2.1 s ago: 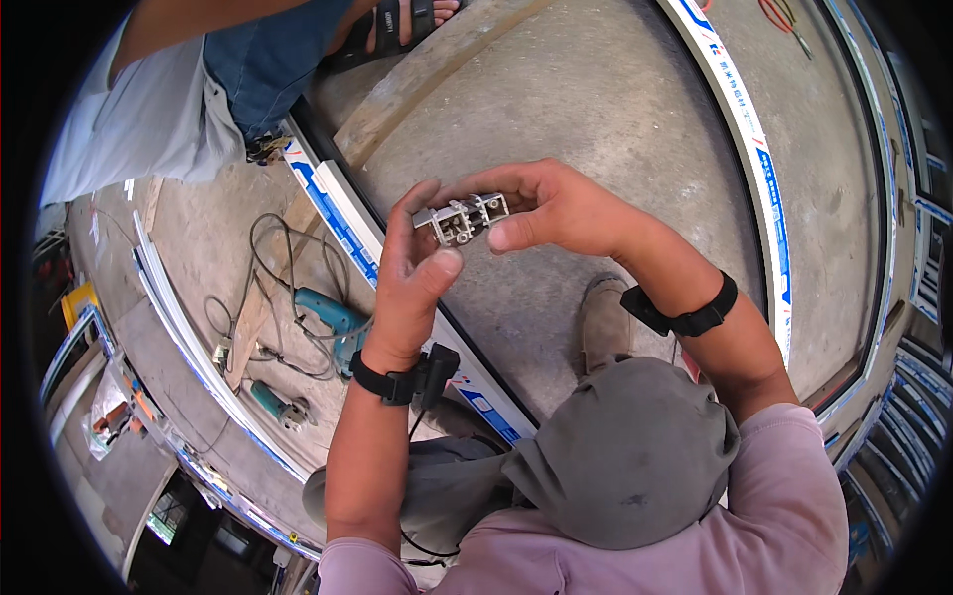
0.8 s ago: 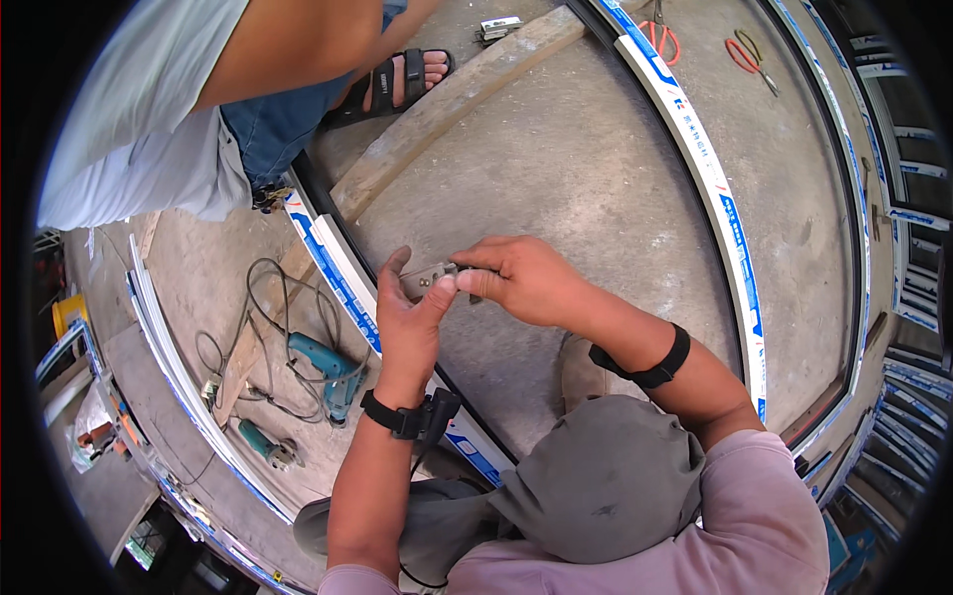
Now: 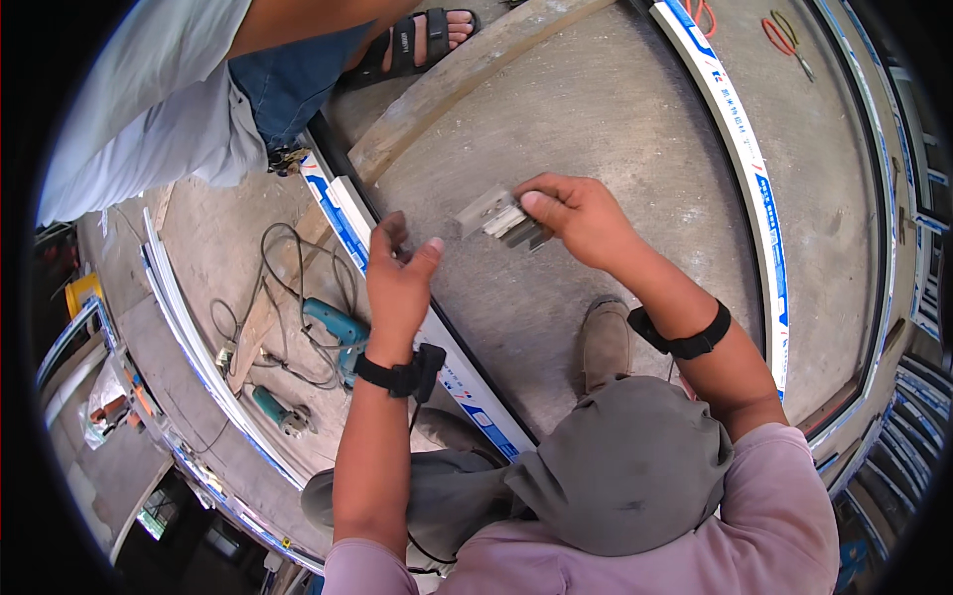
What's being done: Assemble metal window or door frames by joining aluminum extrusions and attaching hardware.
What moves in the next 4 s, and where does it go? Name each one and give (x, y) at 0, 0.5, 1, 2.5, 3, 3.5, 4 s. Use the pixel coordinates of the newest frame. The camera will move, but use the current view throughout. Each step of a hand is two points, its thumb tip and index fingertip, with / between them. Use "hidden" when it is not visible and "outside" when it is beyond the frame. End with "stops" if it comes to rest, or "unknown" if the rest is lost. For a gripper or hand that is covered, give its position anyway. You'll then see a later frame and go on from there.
silver metal connector bracket: (499, 217) (531, 198) (516, 198) (542, 180) (532, 179) (526, 187) (487, 189)
left hand: (437, 242)/(403, 217) (384, 256)/(361, 253) (395, 262)/(361, 257) (400, 260)/(371, 258) (402, 261)/(371, 259) (408, 256)/(374, 258) (413, 255)/(379, 255)
right hand: (525, 201)/(518, 202) (540, 182)/(534, 185) (525, 182)/(521, 183) (558, 168)/(548, 165) (549, 172)/(543, 165) (542, 179)/(536, 172) (513, 182)/(507, 170)

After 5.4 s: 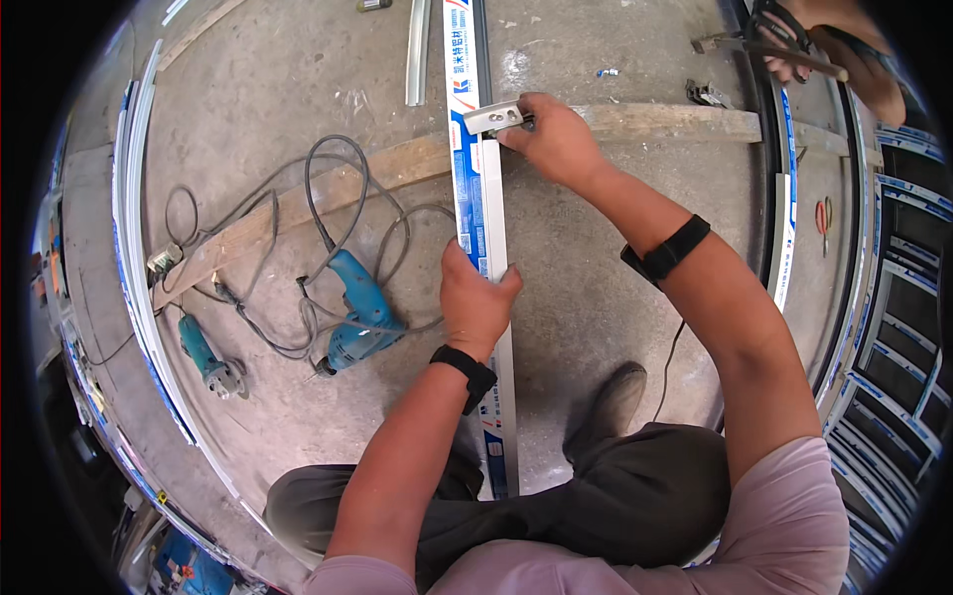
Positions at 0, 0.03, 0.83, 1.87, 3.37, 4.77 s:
silver metal connector bracket: (496, 118) (494, 120) (530, 127) (469, 143) stops
wooden-handled claw hammer: (767, 51) (767, 51) (767, 51) (767, 51) (767, 51) (729, 104)
left hand: (511, 269)/(466, 243) (511, 268)/(467, 243) (513, 273)/(464, 241) (494, 262)/(437, 211) (486, 169)/(474, 123) (501, 147)/(439, 91)
right hand: (507, 130)/(516, 107) (506, 131)/(518, 108) (561, 149)/(580, 124) (502, 154)/(486, 129) (484, 174)/(493, 103) (700, 86)/(709, 70)

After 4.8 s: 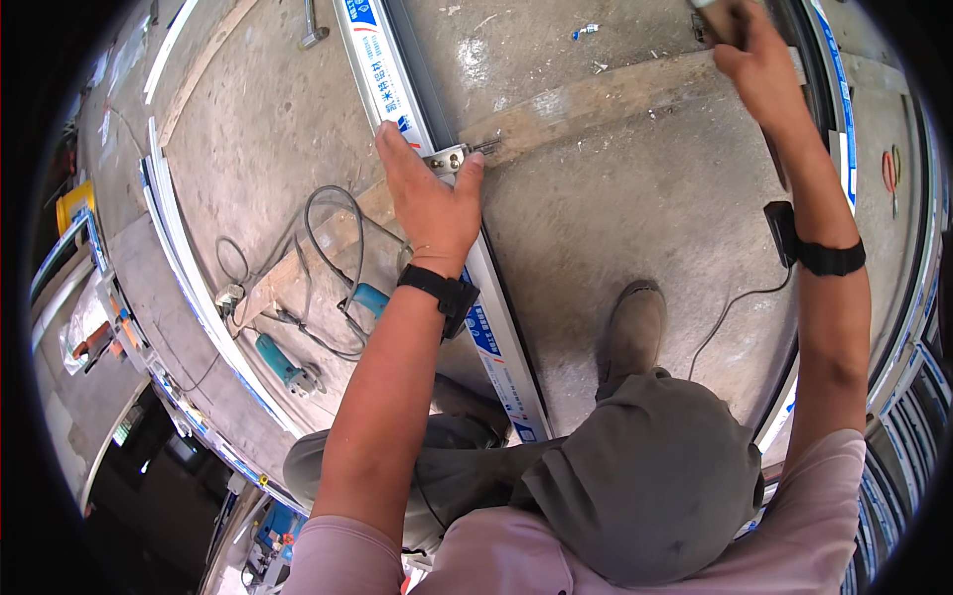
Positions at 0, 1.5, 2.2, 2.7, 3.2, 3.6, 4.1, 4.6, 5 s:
wooden-handled claw hammer: (744, 59) (613, 184) (586, 192) (566, 74) (521, 83) (523, 58) (643, 133) (570, 214) (567, 204)
left hand: (480, 157)/(393, 123) (474, 174)/(446, 137) (480, 159)/(445, 141) (480, 158)/(390, 129) unknown
right hand: (710, 27)/(719, 2) (590, 195)/(605, 156) (568, 196)/(571, 174) (543, 78)/(543, 67) (506, 88)/(515, 89) (508, 71)/(519, 83) (608, 107)/(609, 94) (550, 194)/(561, 188) (551, 188)/(562, 182)

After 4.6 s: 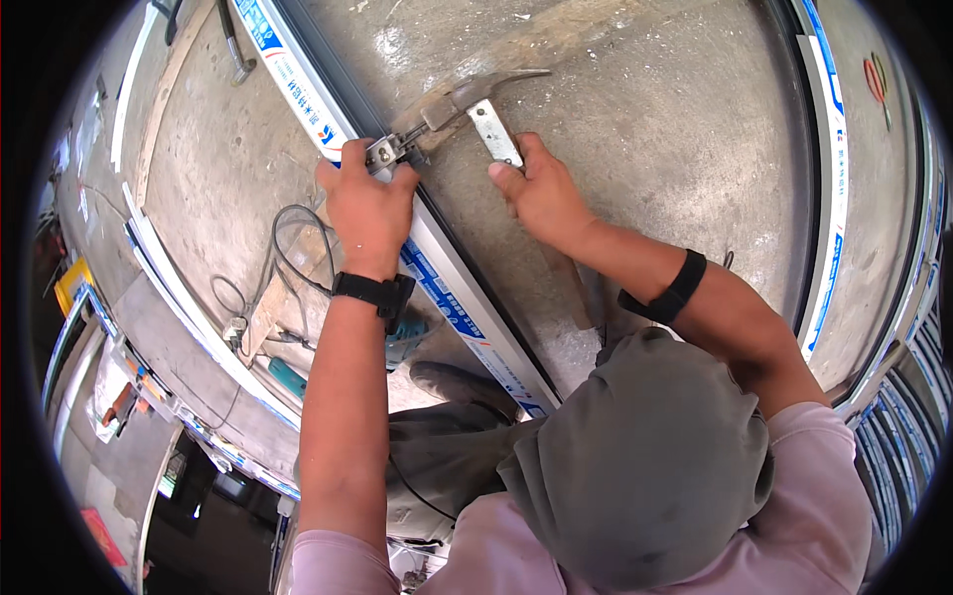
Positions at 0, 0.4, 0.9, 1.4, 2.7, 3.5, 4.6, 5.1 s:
silver metal connector bracket: (384, 152) (380, 153) (387, 155) (387, 149) (391, 156) (346, 140) (569, 235) (687, 169)
wooden-handled claw hammer: (521, 180) (516, 171) (509, 185) (546, 166) (655, 175) (755, 221) (629, 216) (738, 195)
left hand: (403, 169)/(368, 145) (397, 170)/(367, 145) (403, 170)/(372, 145) (400, 164)/(367, 142) (401, 172)/(370, 147) (346, 151)/(323, 139) (558, 246)/(583, 219) (556, 186)/(551, 110)
right hand: (494, 165)/(508, 155) (494, 158)/(507, 149) (492, 160)/(510, 150) (518, 151)/(527, 150) (635, 157)/(651, 146) (741, 206)/(749, 206) (603, 218)/(616, 181) (719, 197)/(733, 142)

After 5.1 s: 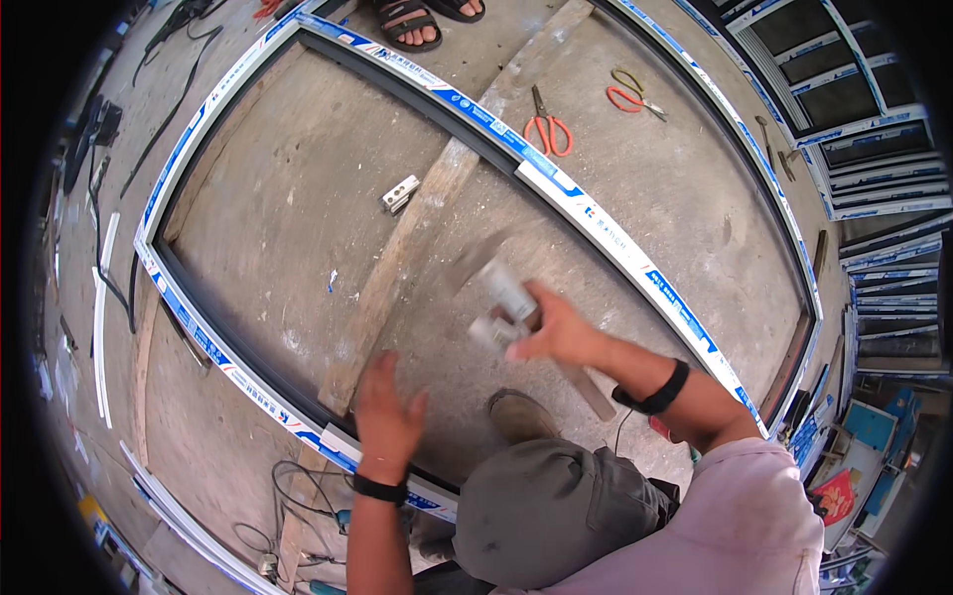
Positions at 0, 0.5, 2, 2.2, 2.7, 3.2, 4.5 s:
silver metal connector bracket: (496, 333) (653, 162) (630, 203) stops
wooden-handled claw hammer: (538, 324) (668, 188) (547, 324) stops
silver metal connector bracket: (401, 193) (401, 193) (401, 193) (401, 193) (368, 199) (243, 127) (493, 264)
left hand: (419, 399)/(389, 360) (327, 412)/(307, 389) (386, 254)/(366, 216) (395, 235)/(376, 192) (362, 217)/(355, 201) (214, 179)/(230, 145) (460, 269)/(473, 253)
right hand: (508, 348)/(509, 297) (649, 172)/(670, 167) (592, 255)/(600, 204) (589, 263)/(597, 215) (590, 267)/(597, 220) (587, 268)/(593, 225) (573, 254)/(579, 231)

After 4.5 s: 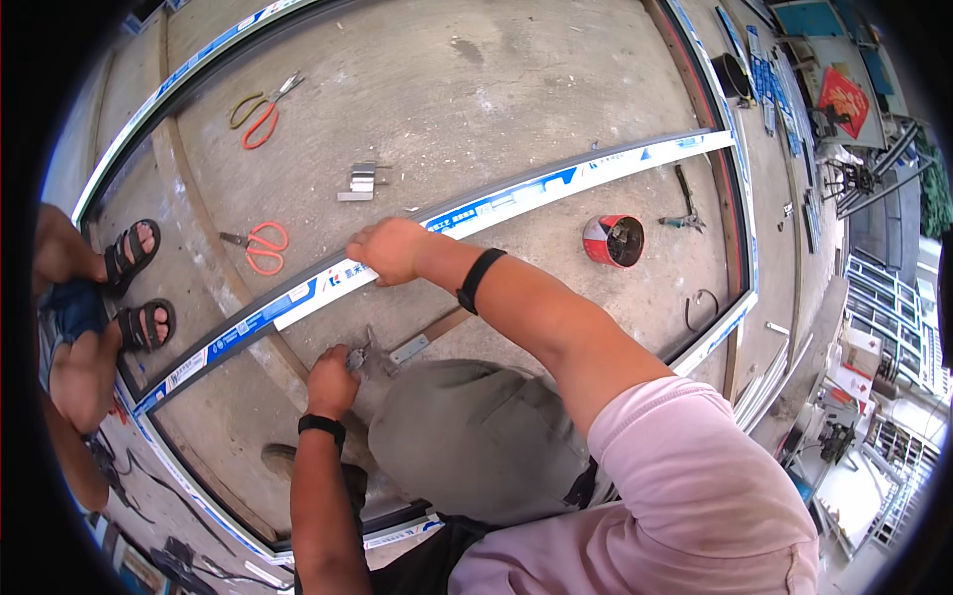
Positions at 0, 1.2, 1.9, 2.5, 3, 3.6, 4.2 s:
silver metal connector bracket: (359, 358) (371, 366) (378, 364) (256, 362) (282, 349) (277, 331) (293, 329)
left hand: (356, 374)/(348, 354) (305, 318)/(286, 288) (391, 375)/(366, 347) (250, 369)/(266, 344) (282, 353)/(290, 341) (280, 339)/(281, 329) (293, 333)/(290, 321)
right hand: (384, 274)/(366, 256) (445, 242)/(427, 223) (443, 239)/(422, 219) (446, 244)/(423, 219) (439, 234)/(422, 222) stops

